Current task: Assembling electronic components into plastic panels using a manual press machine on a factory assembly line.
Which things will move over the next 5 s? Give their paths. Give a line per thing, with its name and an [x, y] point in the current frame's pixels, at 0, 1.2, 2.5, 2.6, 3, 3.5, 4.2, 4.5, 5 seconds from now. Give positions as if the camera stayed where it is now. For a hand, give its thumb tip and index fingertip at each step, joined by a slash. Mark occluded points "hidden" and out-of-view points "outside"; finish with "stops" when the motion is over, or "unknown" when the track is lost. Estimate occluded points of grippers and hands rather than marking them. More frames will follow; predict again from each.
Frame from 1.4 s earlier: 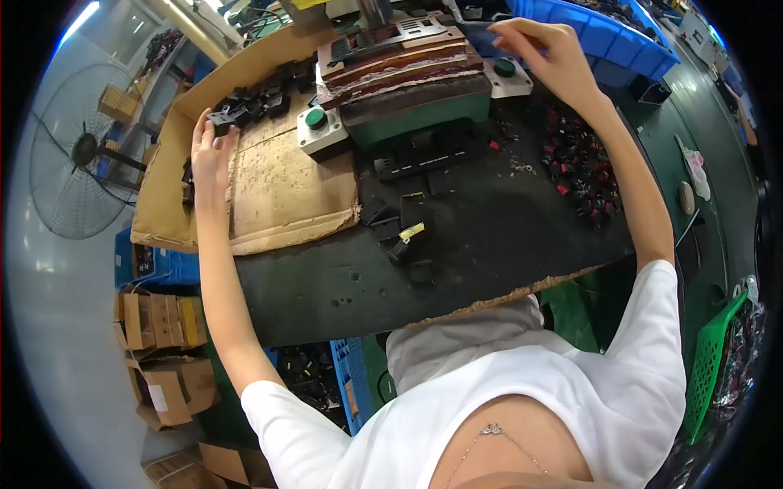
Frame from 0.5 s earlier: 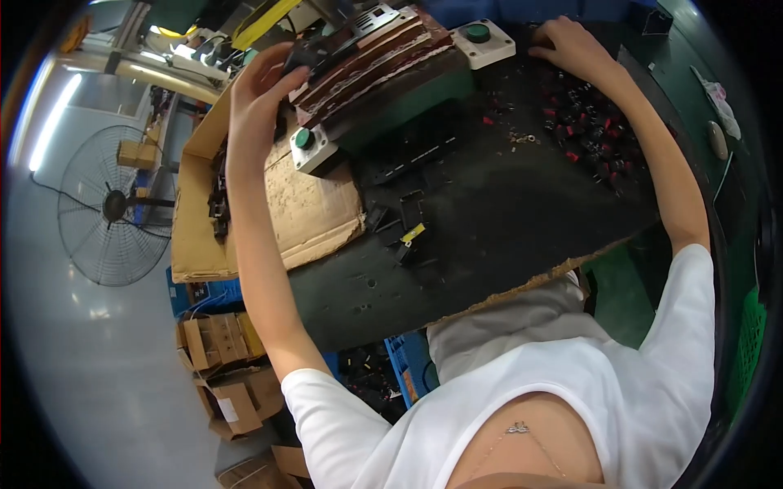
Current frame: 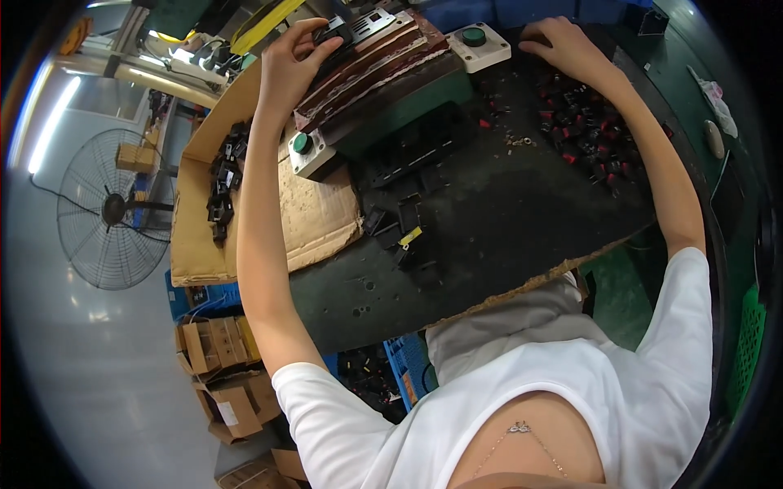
small black USB module: [405, 187] [405, 187] hidden hidden hidden [432, 191] [346, 118] [289, 63] [300, 56]
left hand: [335, 41]/[323, 23] [332, 50]/[328, 34] [439, 208]/[430, 187] [439, 212]/[431, 190] [430, 201]/[424, 175] [433, 212]/[429, 177] [351, 140]/[337, 104] [294, 72]/[282, 51] [293, 65]/[287, 50]
right hand: [527, 44]/[529, 37] [523, 41]/[511, 27] [519, 53]/[513, 40] [518, 53]/[512, 41] [519, 55]/[515, 45] stops

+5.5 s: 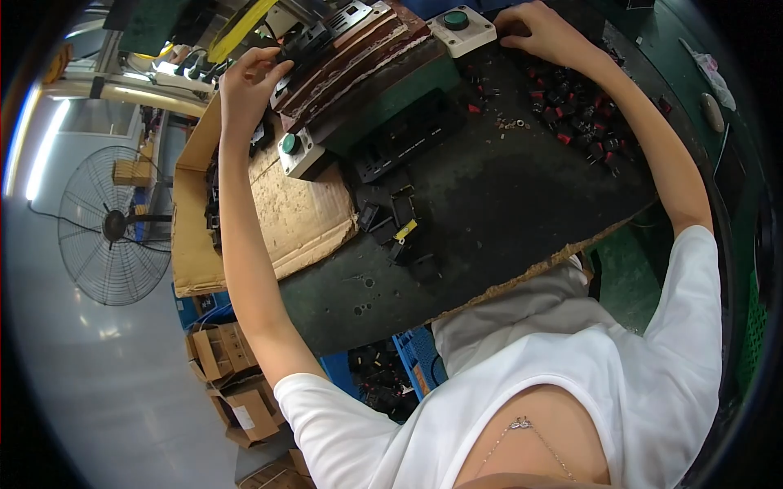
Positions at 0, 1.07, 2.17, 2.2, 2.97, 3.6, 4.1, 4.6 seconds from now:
red rocker switch: hidden hidden [456, 12] [448, 8] outside [359, 0] stops
left hand: [289, 63]/[279, 48] [286, 65]/[279, 55] [303, 160]/[290, 145] [304, 159]/[290, 143] [308, 162]/[296, 144] [312, 159]/[297, 140] [313, 157]/[293, 140] [312, 152]/[291, 139]

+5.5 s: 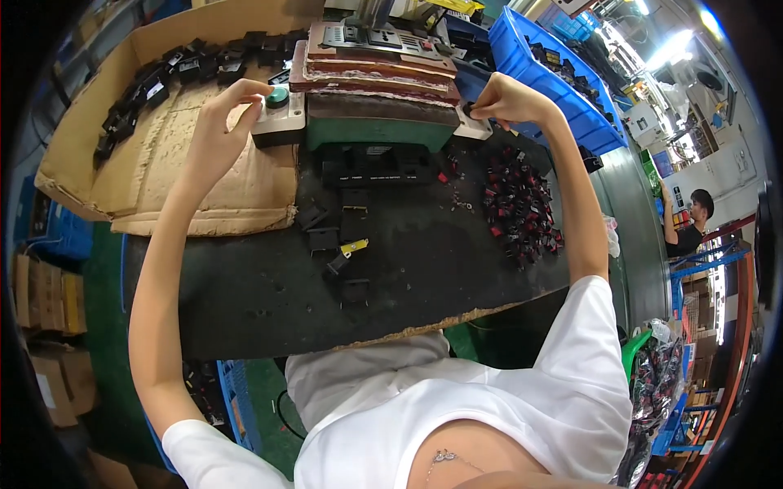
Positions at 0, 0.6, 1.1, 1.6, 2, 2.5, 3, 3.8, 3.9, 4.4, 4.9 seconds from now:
left hand: [259, 104]/[269, 93] [258, 96]/[270, 91] [275, 116]/[279, 93] [276, 123]/[280, 95] [286, 124]/[285, 85] [286, 132]/[284, 88] [281, 126]/[280, 75] [279, 107]/[278, 59] [282, 108]/[282, 61] [272, 101]/[262, 47] [269, 94]/[259, 44]
right hand: [474, 114]/[486, 123] [415, 56]/[409, 33] [378, 53]/[372, 23] [398, 52]/[396, 23] [484, 121]/[489, 120] [473, 116]/[478, 115] [473, 117]/[478, 117] [453, 95]/[451, 92] [425, 61]/[419, 42] [380, 36]/[375, 14] [381, 44]/[367, 22]

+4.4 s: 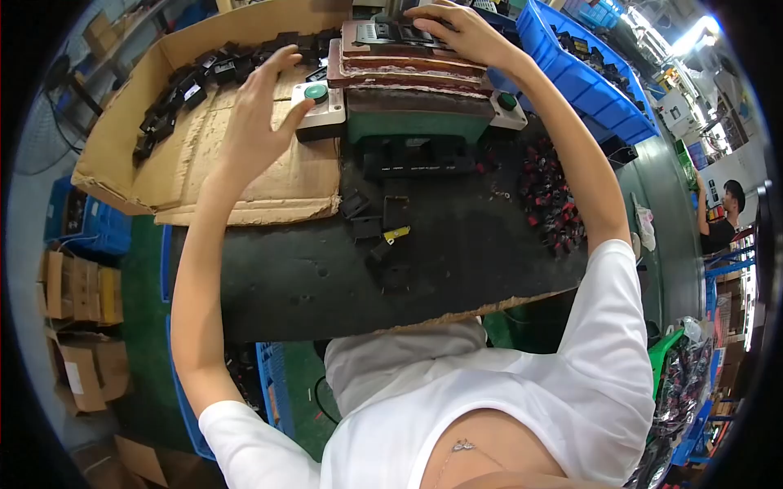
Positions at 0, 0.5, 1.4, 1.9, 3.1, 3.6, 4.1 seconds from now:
black slotted plastic panel: [406, 37] [410, 33] [419, 125] [414, 130] [405, 141] [404, 128] [382, 142]
black square power socket: [409, 33] [413, 30] [419, 119] [415, 122] [406, 135] [405, 121] [386, 134]
small black USB module: [383, 32] [385, 26] [387, 122] [380, 123] [362, 129] [362, 115] [340, 135]
red rocker switch: hidden hidden [471, 118] [464, 122] [450, 144] [448, 129] [439, 137]
left hand: [310, 98]/[296, 48] [306, 92]/[292, 46] [353, 131]/[353, 127] [342, 133]/[346, 127] [337, 116]/[331, 144] [344, 109]/[350, 131] [411, 166]/[400, 198]
right hand: [409, 32]/[402, 11] [411, 40]/[395, 19] [473, 138]/[486, 121] [468, 142]/[480, 124] [463, 128]/[465, 159] [466, 129]/[450, 144] [463, 139]/[457, 166]

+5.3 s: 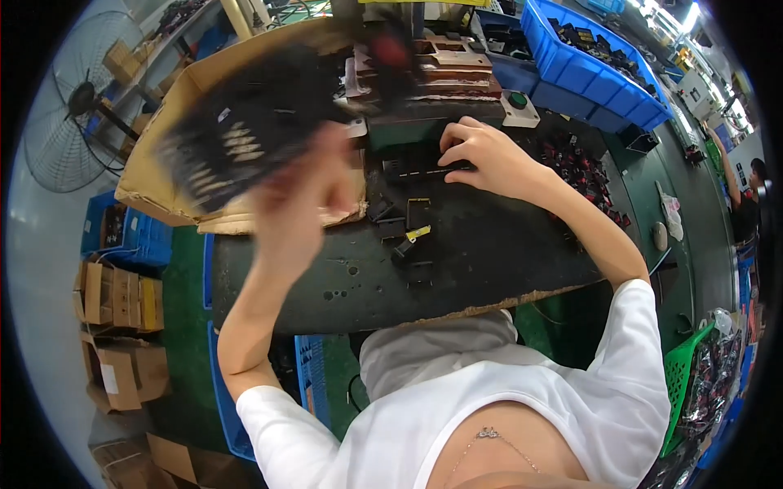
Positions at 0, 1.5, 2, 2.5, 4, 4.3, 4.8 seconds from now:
black slotted plastic panel: [428, 166] [411, 53] [419, 51] stops
black square power socket: hidden [273, 61] [410, 41] [412, 41] [425, 53] [422, 46] [422, 46]
left hand: [322, 143]/[334, 164] [279, 61]/[261, 55] [407, 43]/[412, 23] [409, 39]/[410, 23] [422, 76]/[426, 43] [441, 207]/[401, 198] [419, 246]/[414, 226]
right hand: [456, 180]/[449, 163] [443, 44]/[436, 12] [560, 86]/[551, 67] [547, 95]/[538, 82] [511, 173]/[514, 157] [511, 179]/[519, 160] [509, 150]/[500, 132]

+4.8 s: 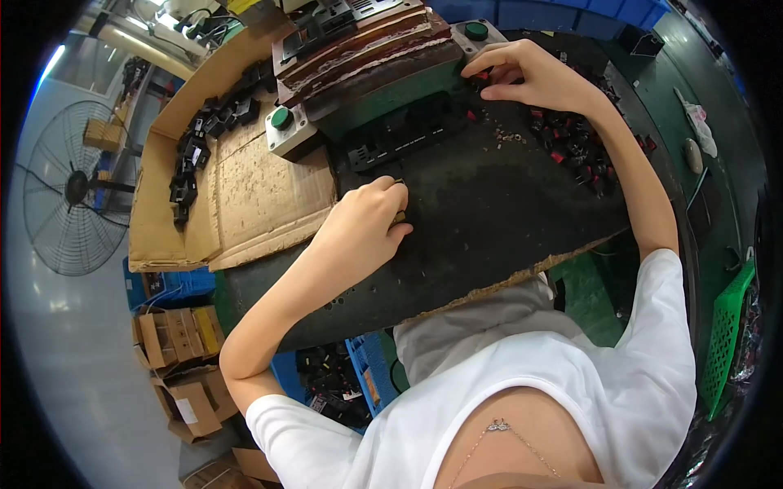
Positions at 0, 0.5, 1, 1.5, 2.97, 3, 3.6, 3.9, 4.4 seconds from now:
small black USB module with yellow board: [399, 219] [310, 113] [283, 50] [303, 33] stops
red rocker switch: [481, 78] [470, 74] [470, 87] [459, 74] outside stops
left hand: [408, 230]/[396, 211] [309, 115]/[311, 89] [282, 55]/[272, 45] [309, 24]/[292, 25] [274, 68]/[264, 67] [276, 82]/[266, 82] [280, 111]/[272, 111] [279, 114]/[273, 112] [267, 124]/[266, 112]
right hand: [484, 91]/[467, 74] [484, 89]/[462, 69] [477, 108]/[451, 83] [463, 89]/[444, 62] outside [464, 7]/outside [477, 34]/[486, 38] [481, 36]/[492, 39] [471, 32]/[504, 38]

